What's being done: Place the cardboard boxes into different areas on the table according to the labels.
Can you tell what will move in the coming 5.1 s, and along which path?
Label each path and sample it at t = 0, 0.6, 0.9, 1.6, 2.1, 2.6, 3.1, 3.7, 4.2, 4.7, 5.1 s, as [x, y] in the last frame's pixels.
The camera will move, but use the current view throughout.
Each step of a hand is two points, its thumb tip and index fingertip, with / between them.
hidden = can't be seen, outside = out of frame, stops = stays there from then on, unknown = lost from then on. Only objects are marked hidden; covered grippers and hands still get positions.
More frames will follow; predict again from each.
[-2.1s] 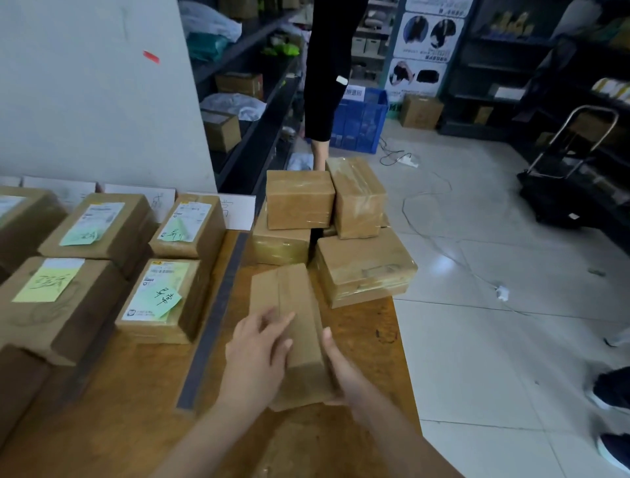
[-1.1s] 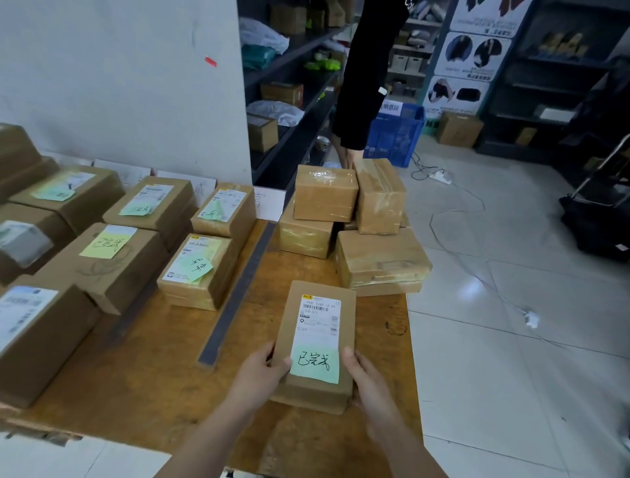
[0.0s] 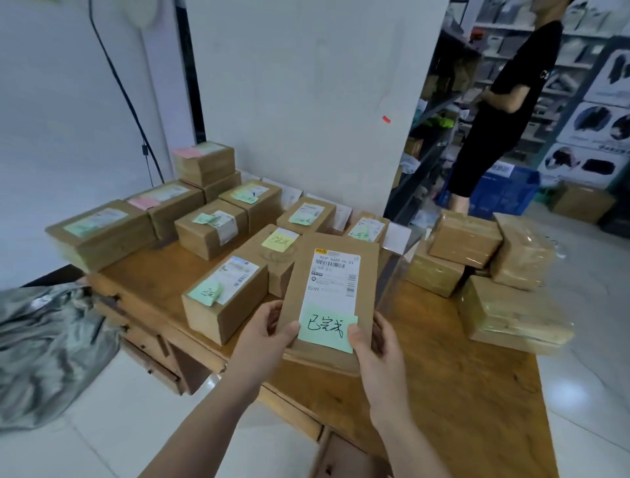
cardboard box with green 已完成 note: [329, 301] [282, 271] [293, 248] [309, 211] [319, 212] [318, 209] [309, 206] stops
left hand: [297, 321]/[291, 302] [223, 270]/[222, 259] [243, 236]/[239, 229] [274, 188]/[279, 187] [289, 185]/[288, 185] [292, 188]/[289, 184] [336, 224]/[340, 207] [417, 278]/[422, 256] [466, 267]/[470, 252] [504, 266]/[506, 246] [520, 269]/[507, 246]
right hand: [350, 325]/[367, 308] [270, 277]/[287, 267] [281, 245]/[301, 238] [303, 193]/[316, 196] [316, 194]/[323, 195] [316, 192]/[334, 195] [355, 244]/[374, 233] [443, 304]/[465, 286] [491, 286]/[511, 278] [525, 266]/[550, 254] [536, 260]/[545, 255]

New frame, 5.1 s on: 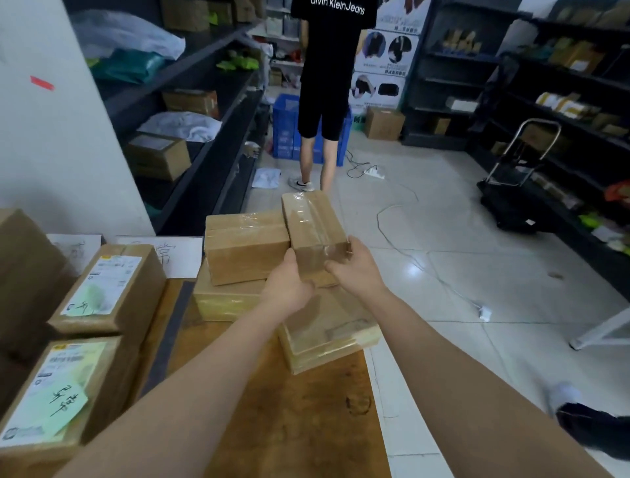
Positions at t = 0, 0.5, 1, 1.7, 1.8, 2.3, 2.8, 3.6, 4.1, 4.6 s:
narrow taped cardboard box with green 异常 note: [315, 237] [331, 262] [338, 273] [265, 287] [241, 292] [63, 397] outside outside outside outside
left hand: [312, 280]/[294, 249] [326, 291]/[342, 270] [298, 287]/[294, 273] [259, 348]/[237, 310] [232, 361]/[209, 318] outside outside outside outside outside
right hand: [323, 265]/[332, 252] [344, 257]/[369, 269] [394, 283]/[364, 296] [325, 336]/[305, 312] [275, 379]/[283, 312] outside/[85, 439] outside outside outside outside

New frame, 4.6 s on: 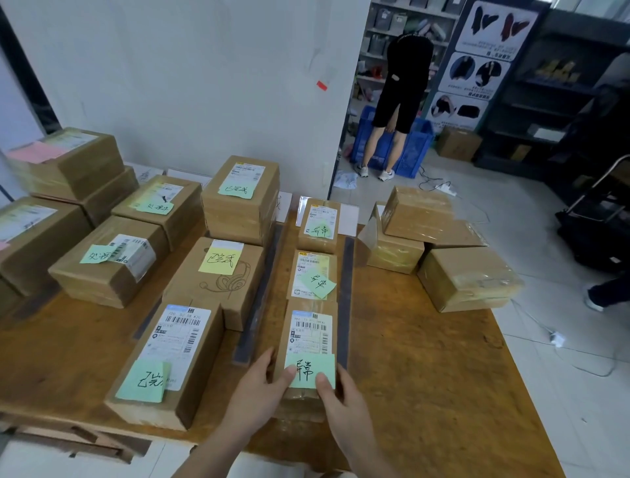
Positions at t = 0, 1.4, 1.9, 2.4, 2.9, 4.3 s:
narrow taped cardboard box with green 异常 note: [308, 357] [282, 337] stops
small cardboard box with green 处理中 note: [417, 213] [417, 213] [430, 210] [424, 211] [428, 220] [435, 278]
left hand: [298, 364]/[276, 344] [408, 255]/[399, 227] [420, 227]/[411, 209] [417, 195]/[389, 192] [410, 231]/[401, 215] [403, 293]/[406, 288]
right hand: [313, 374]/[325, 359] [423, 264]/[434, 243] [448, 229]/[454, 211] [449, 193]/[447, 208] [453, 233]/[456, 227] [470, 260]/[447, 252]

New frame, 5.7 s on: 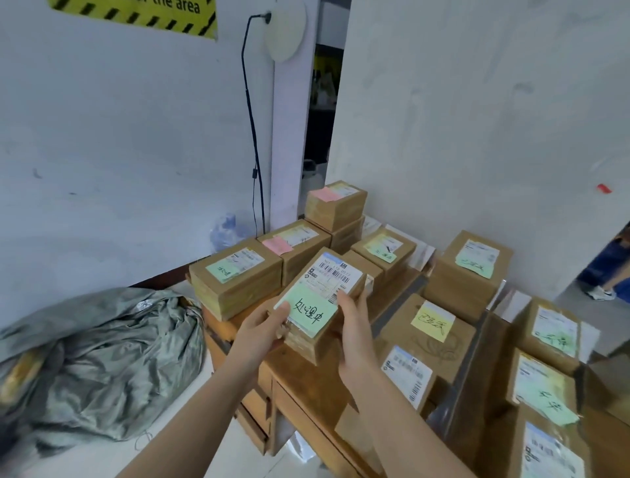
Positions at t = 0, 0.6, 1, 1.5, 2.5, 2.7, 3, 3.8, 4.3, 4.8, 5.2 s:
small cardboard box with green 处理中 note: [318, 302] [293, 305] [295, 318] [303, 319] stops
left hand: [288, 301]/[294, 302] [265, 297]/[271, 295] [269, 307]/[274, 306] [285, 311]/[286, 312] [454, 357]/[475, 328] [570, 431]/[586, 387] outside outside outside outside outside
right hand: [334, 293]/[357, 284] [310, 296]/[320, 299] [291, 319]/[318, 317] [304, 318]/[314, 314] [501, 395]/[537, 375] outside outside outside outside outside outside

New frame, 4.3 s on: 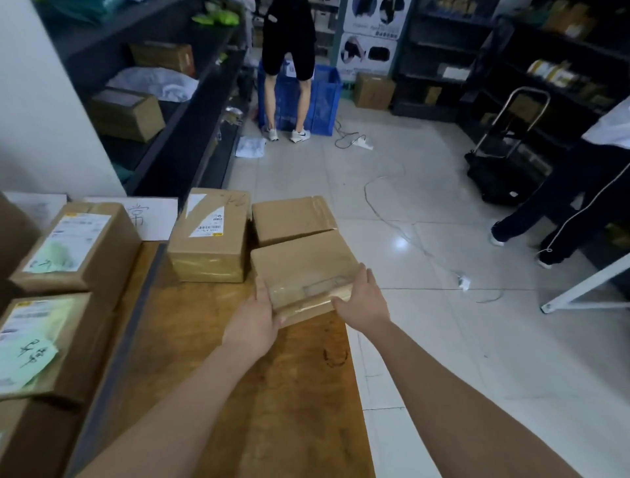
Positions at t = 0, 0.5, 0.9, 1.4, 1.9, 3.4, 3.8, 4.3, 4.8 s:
wide yellow-taped cardboard box with green 已完成 note: [305, 275] [297, 294] [281, 313] [269, 342] [269, 372] outside outside outside outside
left hand: [282, 310]/[256, 268] [247, 265]/[226, 254] [247, 299]/[213, 275] [226, 307]/[208, 288] [220, 350]/[206, 315] outside outside outside outside
right hand: [334, 298]/[360, 264] [347, 259]/[361, 248] [318, 299]/[326, 270] [297, 311]/[316, 304] [295, 343]/[306, 361] outside outside outside outside

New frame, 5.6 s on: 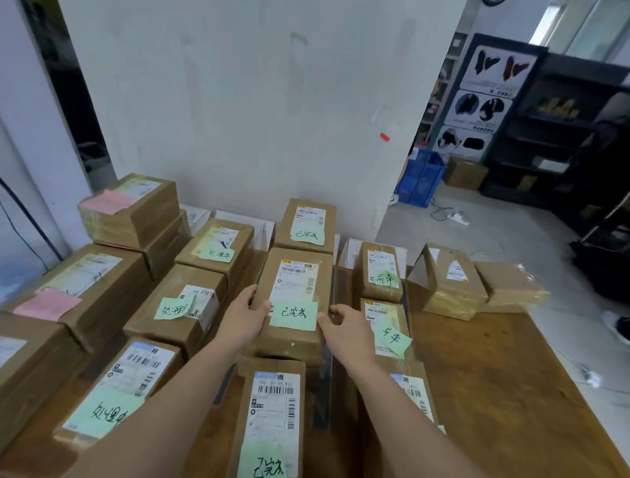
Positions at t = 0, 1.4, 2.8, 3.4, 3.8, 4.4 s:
wide yellow-taped cardboard box with green 已完成 note: [291, 304] [266, 298] stops
yellow-taped cardboard box with torn label: [448, 282] [448, 282] [448, 282] [457, 292] [488, 309] [512, 352]
left hand: [268, 300]/[255, 283] [564, 373]/[550, 327] [470, 299]/[461, 287] [474, 310]/[450, 288] [493, 294]/[472, 277] [521, 290]/[481, 287]
right hand: [322, 309]/[331, 302] [604, 390]/[605, 359] [505, 313]/[501, 302] [492, 314]/[490, 307] [540, 298]/[536, 291] [557, 308]/[552, 299]

